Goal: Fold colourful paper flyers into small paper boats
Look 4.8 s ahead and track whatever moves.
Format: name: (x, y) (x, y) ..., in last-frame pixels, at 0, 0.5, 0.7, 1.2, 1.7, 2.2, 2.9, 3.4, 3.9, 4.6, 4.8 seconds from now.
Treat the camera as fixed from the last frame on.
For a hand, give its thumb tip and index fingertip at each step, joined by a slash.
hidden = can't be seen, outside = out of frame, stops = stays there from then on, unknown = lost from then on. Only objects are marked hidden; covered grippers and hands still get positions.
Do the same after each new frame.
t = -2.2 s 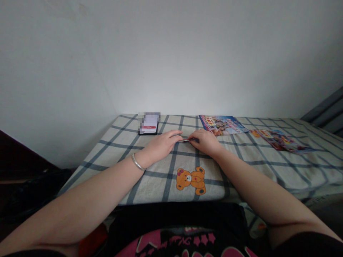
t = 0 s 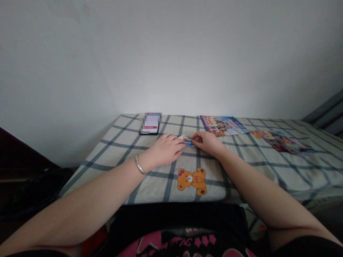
left hand: (181, 152)/(186, 146) (180, 153)/(185, 143) (179, 154)/(185, 145) (182, 157)/(184, 153) (182, 150)/(181, 147) (180, 146)/(180, 146) (182, 148)/(179, 149) (181, 153)/(183, 154) (180, 153)/(184, 153) stops
right hand: (194, 142)/(193, 140) (196, 145)/(189, 146) (193, 147)/(189, 148) (196, 147)/(188, 145) (190, 147)/(185, 145) (189, 150)/(185, 147) (189, 150)/(186, 148) (192, 148)/(189, 149) (188, 146)/(188, 147) (188, 146)/(187, 142) (188, 146)/(186, 139)

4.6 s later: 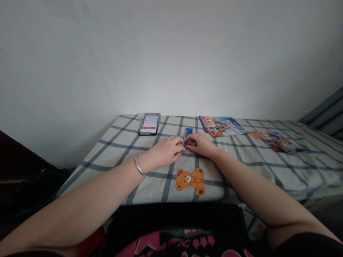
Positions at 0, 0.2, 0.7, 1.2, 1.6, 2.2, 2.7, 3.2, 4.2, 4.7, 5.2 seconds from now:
left hand: (180, 152)/(184, 151) (180, 155)/(184, 153) (181, 155)/(185, 151) (181, 155)/(185, 152) (180, 153)/(183, 154) (180, 154)/(181, 154) (179, 150)/(178, 148) (179, 149)/(178, 139) (178, 148)/(186, 134) (173, 141)/(178, 141) (178, 151)/(186, 150)
right hand: (186, 147)/(185, 143) (187, 146)/(184, 140) (187, 147)/(185, 131) (188, 146)/(187, 129) (190, 145)/(188, 129) (191, 143)/(192, 129) (190, 144)/(187, 127) (190, 146)/(185, 129) (190, 136)/(191, 134) (193, 140)/(191, 141) (196, 144)/(187, 148)

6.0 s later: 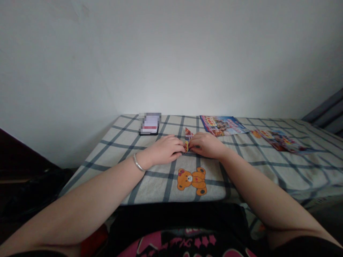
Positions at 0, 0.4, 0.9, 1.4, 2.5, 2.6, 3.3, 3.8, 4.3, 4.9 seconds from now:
left hand: (181, 154)/(185, 154) (180, 156)/(185, 155) (179, 155)/(184, 153) (180, 156)/(187, 153) (180, 156)/(184, 155) (181, 155)/(184, 155) (182, 157)/(187, 152) (181, 156)/(183, 156) (181, 153)/(185, 149) (181, 154)/(187, 141)
right hand: (192, 149)/(188, 150) (190, 149)/(189, 149) (188, 149)/(189, 148) (187, 148)/(188, 147) (189, 149)/(185, 138) (189, 148)/(185, 136) (192, 145)/(186, 135) (192, 145)/(187, 135) (194, 145)/(188, 133) (190, 143)/(188, 127)

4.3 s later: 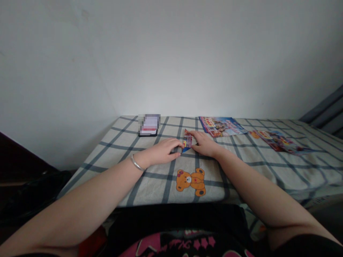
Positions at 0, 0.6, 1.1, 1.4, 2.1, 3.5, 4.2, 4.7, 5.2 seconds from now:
folded colourful paper flyer: (188, 141) (187, 139) (190, 138) (190, 138) (187, 140) (182, 147) (183, 147) (183, 146) (182, 145)
left hand: (180, 154)/(184, 150) (180, 155)/(186, 141) (180, 155)/(189, 140) (179, 153)/(189, 141) (180, 148)/(183, 143) (176, 144)/(181, 141) (176, 149)/(181, 146) (176, 146)/(180, 139) (174, 142)/(179, 139)
right hand: (193, 146)/(187, 134) (189, 143)/(187, 128) (188, 143)/(189, 123) (191, 142)/(189, 123) unknown

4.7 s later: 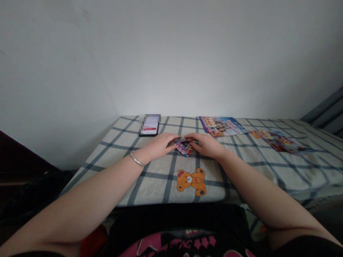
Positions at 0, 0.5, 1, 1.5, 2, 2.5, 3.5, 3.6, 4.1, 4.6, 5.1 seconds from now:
folded colourful paper flyer: (184, 146) (182, 145) (181, 144) (182, 145) (183, 144) (183, 144) (182, 144) (183, 144) (183, 144) (184, 144) (185, 139)
right hand: (191, 144)/(183, 139) (190, 142)/(185, 140) (189, 147)/(186, 150) (190, 147)/(186, 150) (189, 149)/(185, 151) (187, 146)/(185, 145) (189, 144)/(186, 141) (190, 144)/(186, 142) (189, 144)/(195, 146) (181, 154)/(188, 144) (196, 142)/(190, 141)

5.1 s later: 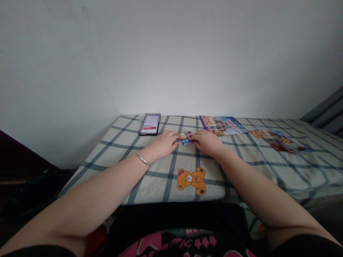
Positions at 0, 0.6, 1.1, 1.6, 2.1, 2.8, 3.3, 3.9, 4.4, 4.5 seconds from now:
folded colourful paper flyer: (185, 138) (185, 139) (185, 141) (184, 144) (184, 145) (183, 145) (183, 146) (185, 149) stops
left hand: (178, 143)/(181, 137) (177, 153)/(185, 146) (180, 149)/(183, 149) (179, 150)/(181, 143) (179, 150)/(179, 147) (178, 146)/(175, 147) stops
right hand: (196, 141)/(190, 141) (196, 142)/(189, 141) (194, 146)/(187, 146) (194, 145)/(186, 141) (190, 151)/(186, 144) (189, 152)/(184, 149) (190, 148)/(185, 149) (189, 148)/(190, 150) (197, 148)/(199, 148) (197, 148)/(199, 148)

